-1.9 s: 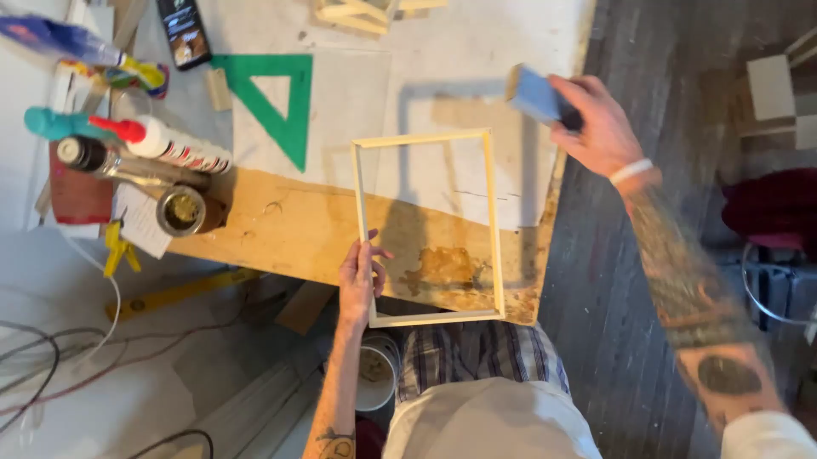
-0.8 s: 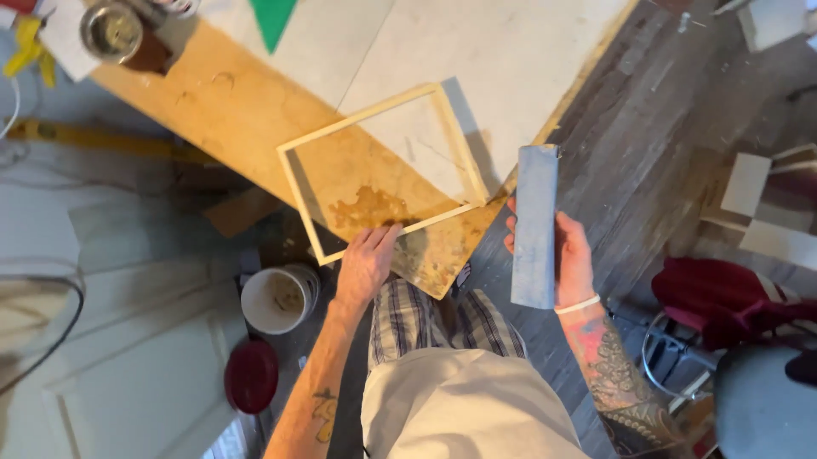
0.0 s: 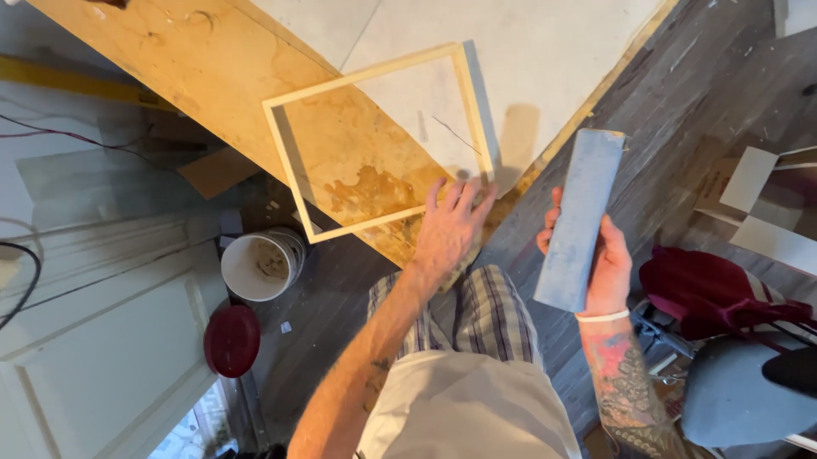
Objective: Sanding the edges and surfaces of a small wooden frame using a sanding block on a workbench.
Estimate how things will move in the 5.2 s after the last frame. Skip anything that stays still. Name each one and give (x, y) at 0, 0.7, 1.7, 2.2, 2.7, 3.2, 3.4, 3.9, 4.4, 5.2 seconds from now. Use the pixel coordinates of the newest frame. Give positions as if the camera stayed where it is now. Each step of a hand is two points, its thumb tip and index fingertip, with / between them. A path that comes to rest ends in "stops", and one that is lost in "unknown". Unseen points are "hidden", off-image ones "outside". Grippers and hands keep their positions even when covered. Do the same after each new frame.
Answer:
blue sanding block: (580, 219) (509, 172) (485, 187) (487, 183) (493, 167) (507, 170) (499, 193) (488, 193) (492, 192) (487, 162)
left hand: (482, 208)/(493, 190) (455, 209)/(461, 195) (457, 223)/(455, 197) stops
right hand: (603, 216)/(585, 189) (516, 197)/(512, 165) (491, 209)/(483, 187) (492, 202)/(484, 179) (500, 191)/(493, 166) (510, 191)/(505, 167) (506, 213)/(497, 190) (494, 214)/(488, 193) (500, 207)/(494, 184) (490, 188)/(490, 161)

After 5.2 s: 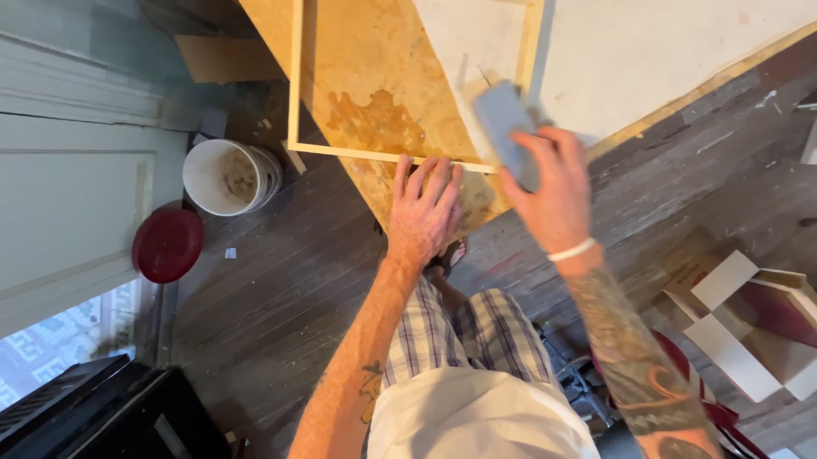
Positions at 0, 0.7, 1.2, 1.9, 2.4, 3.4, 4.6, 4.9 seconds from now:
rectangular light wooden frame: (411, 77) (410, 74) (412, 76) (413, 78) (411, 76) (471, 125) (462, 74) (429, 71)
blue sanding block: (512, 138) (499, 173) (499, 157) (528, 165) (599, 227) (626, 259) (606, 260) (575, 249)
left hand: (454, 193)/(460, 167) (453, 193)/(459, 167) (450, 194)/(459, 169) (451, 195)/(459, 170) (492, 202)/(498, 168) (658, 367)/(655, 330) (374, 168)/(372, 173) (347, 168)/(347, 169)
right hand: (503, 168)/(516, 136) (494, 200)/(500, 172) (491, 182)/(498, 154) (519, 191)/(528, 161) (587, 251)/(610, 221) (612, 278)/(637, 247) (591, 274)/(616, 243) (558, 261)/(582, 230)

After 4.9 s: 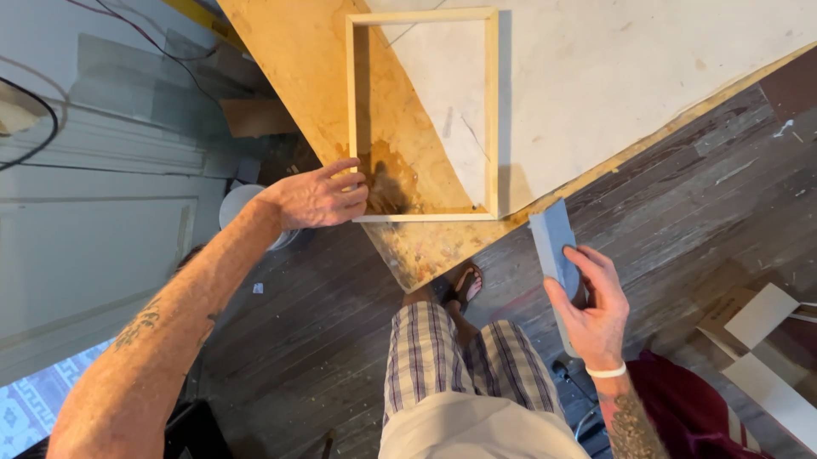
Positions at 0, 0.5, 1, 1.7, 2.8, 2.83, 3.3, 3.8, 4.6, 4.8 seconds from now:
rectangular light wooden frame: (424, 117) (422, 128) (421, 131) (421, 128) (420, 147) stops
blue sanding block: (560, 270) (501, 205) (501, 209) (484, 197) (482, 217) (478, 219) (495, 214) (497, 228) (483, 240) (472, 224)
left hand: (354, 201)/(355, 202) (456, 240)/(461, 223) (457, 239)/(460, 215) (457, 237)/(460, 214) (447, 243)/(457, 233) (447, 242)/(455, 233) (448, 243)/(443, 245) stops
right hand: (545, 282)/(566, 253) (500, 227)/(501, 200) (500, 233)/(498, 203) (479, 220)/(481, 193) (477, 238)/(481, 212) (478, 243)/(480, 217) (490, 236)/(493, 212) (494, 250)/(495, 224) (483, 262)/(482, 237) (466, 245)/(468, 221)

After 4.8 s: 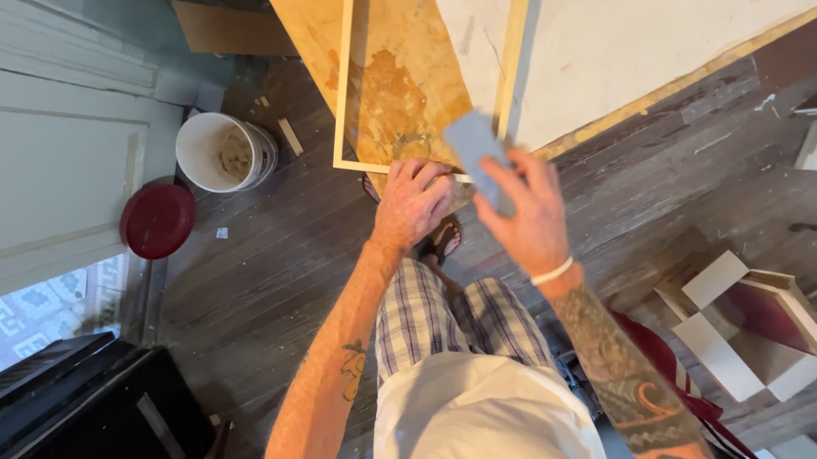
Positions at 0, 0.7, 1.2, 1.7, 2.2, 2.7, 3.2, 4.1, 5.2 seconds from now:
blue sanding block: (485, 166) (502, 185) (483, 174) (506, 157) (507, 183) (480, 175) (505, 151) (512, 151) (505, 181)
right hand: (475, 190)/(482, 162) (499, 210)/(502, 180) (474, 203)/(480, 174) (495, 184)/(505, 154) (504, 211)/(508, 181) (470, 202)/(477, 173) (488, 181)/(501, 149) (500, 180)/(512, 148) (497, 206)/(505, 177)

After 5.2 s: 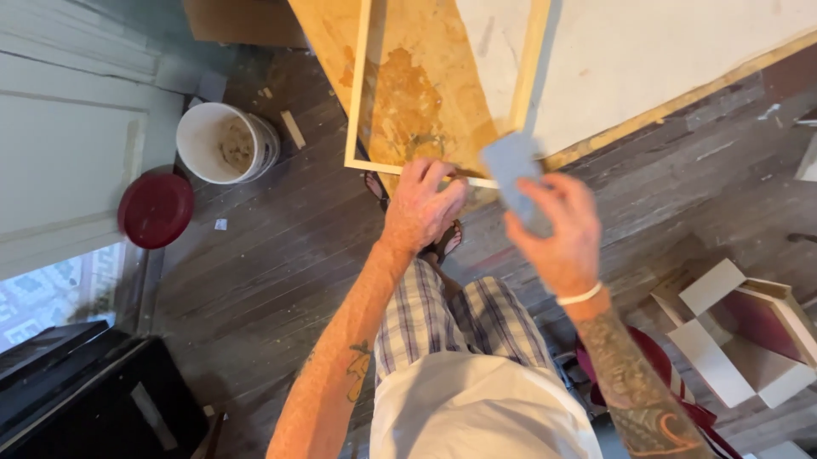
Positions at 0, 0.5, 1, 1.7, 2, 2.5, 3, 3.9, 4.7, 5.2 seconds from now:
rectangular light wooden frame: (444, 71) (444, 74) (444, 76) (444, 73) (443, 71) (507, 70) (482, 45) (454, 53) (462, 57) (435, 76)
blue sanding block: (521, 186) (492, 175) (522, 157) (498, 179) (499, 192) (639, 287) (625, 285) (606, 282) (629, 282) (630, 262)
left hand: (468, 194)/(457, 193) (467, 191)/(455, 193) (468, 186)/(460, 182) (467, 187)/(459, 184) (466, 188)/(459, 182) (520, 272)/(543, 253) (488, 246)/(506, 228) (475, 195)/(508, 181) (525, 106)/(537, 89) (413, 175)/(430, 155)
right hand: (511, 212)/(522, 183) (480, 204)/(491, 174) (502, 185)/(521, 154) (488, 207)/(496, 178) (492, 218)/(498, 190) (622, 301)/(651, 273) (612, 297)/(637, 269) (593, 292)/(615, 263) (614, 291)/(641, 264) (614, 272)/(643, 243)

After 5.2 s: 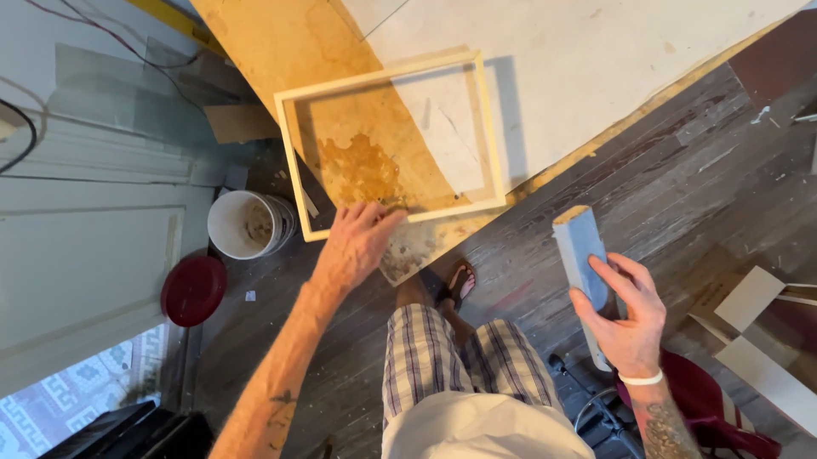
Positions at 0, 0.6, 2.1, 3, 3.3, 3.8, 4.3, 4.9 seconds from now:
blue sanding block: (588, 280) (565, 264) (475, 206) (476, 207) (473, 204) (501, 185) (480, 219) (472, 213)
left hand: (388, 229)/(400, 210) (476, 222)/(493, 209) (431, 223)/(439, 215) stops
right hand: (577, 291)/(595, 261) (552, 272)/(571, 242) (475, 232)/(472, 206) (475, 233)/(473, 207) (471, 228)/(470, 203) (501, 211)/(500, 183) (478, 242)/(476, 216) (472, 238)/(468, 214)

